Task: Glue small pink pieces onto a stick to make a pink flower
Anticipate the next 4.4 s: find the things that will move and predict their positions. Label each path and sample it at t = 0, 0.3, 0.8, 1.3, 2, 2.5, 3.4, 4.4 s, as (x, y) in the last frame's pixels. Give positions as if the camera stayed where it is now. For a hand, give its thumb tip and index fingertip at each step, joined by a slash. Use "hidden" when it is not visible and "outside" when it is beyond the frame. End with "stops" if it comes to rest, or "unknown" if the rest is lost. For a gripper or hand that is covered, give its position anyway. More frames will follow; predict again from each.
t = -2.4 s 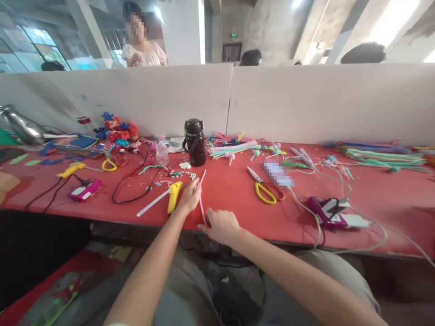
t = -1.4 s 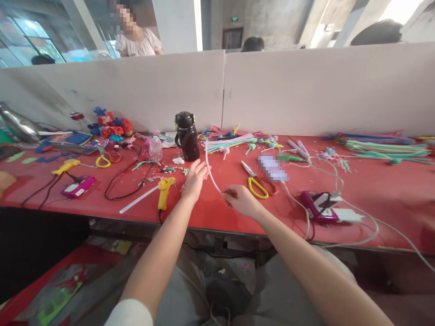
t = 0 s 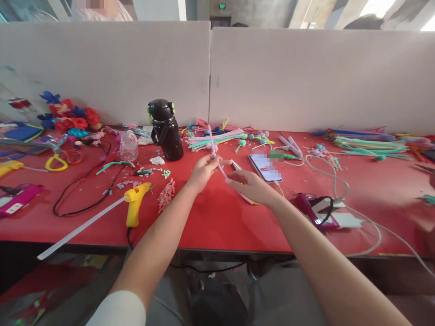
pink pipe cleaner: (217, 160) (210, 161) (216, 174) (217, 165) (225, 161) (227, 174) stops
left hand: (222, 156)/(219, 161) (213, 155)/(211, 157) (211, 156)/(211, 157) (220, 161)/(220, 160) (231, 171)/(232, 172) (234, 174)/(229, 177) (235, 180)/(228, 186) (233, 174)/(230, 177)
right hand: (225, 182)/(226, 179) (220, 183)/(224, 193) (250, 167)/(249, 174) (225, 183)/(227, 187) (226, 175)/(230, 179) (243, 173)/(238, 164) (239, 177)/(236, 170) (235, 177)/(227, 175)

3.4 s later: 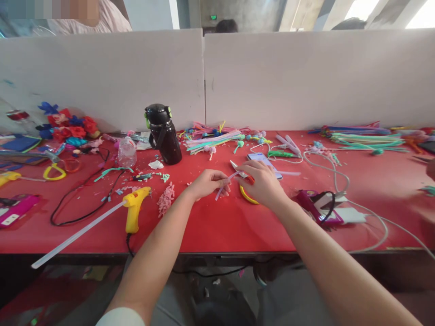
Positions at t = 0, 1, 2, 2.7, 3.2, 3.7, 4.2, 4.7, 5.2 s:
pink pipe cleaner: (231, 177) (228, 177) (225, 177) (224, 175) (222, 176) (225, 182) (228, 186) (230, 188) (232, 182)
left hand: (235, 180)/(228, 186) (232, 173)/(229, 177) (229, 171)/(226, 173) (229, 171)/(224, 173) (227, 170)/(224, 172) (233, 180)/(230, 179) (236, 184)/(236, 187) (237, 191)/(228, 198) (235, 182)/(230, 186)
right hand: (239, 176)/(235, 170) (234, 177)/(227, 175) (231, 177)/(224, 173) (226, 182)/(222, 184) (227, 186)/(220, 188) (230, 188)/(227, 193) (237, 187)/(235, 185) (236, 187)/(232, 188) (237, 180)/(235, 180)

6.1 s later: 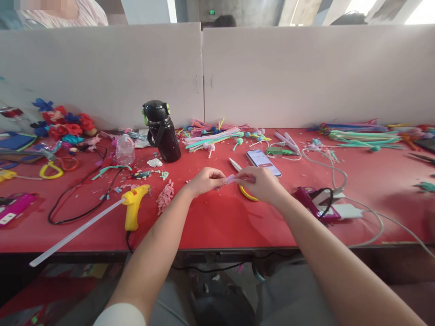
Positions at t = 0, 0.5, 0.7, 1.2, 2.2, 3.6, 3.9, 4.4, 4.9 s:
left hand: (232, 182)/(225, 186) (232, 179)/(225, 185) (231, 181)/(224, 187) (231, 178)/(224, 184) (230, 176)/(223, 183) (234, 181)/(232, 177) (233, 179)/(231, 179) (234, 177)/(228, 181) (229, 173)/(225, 179)

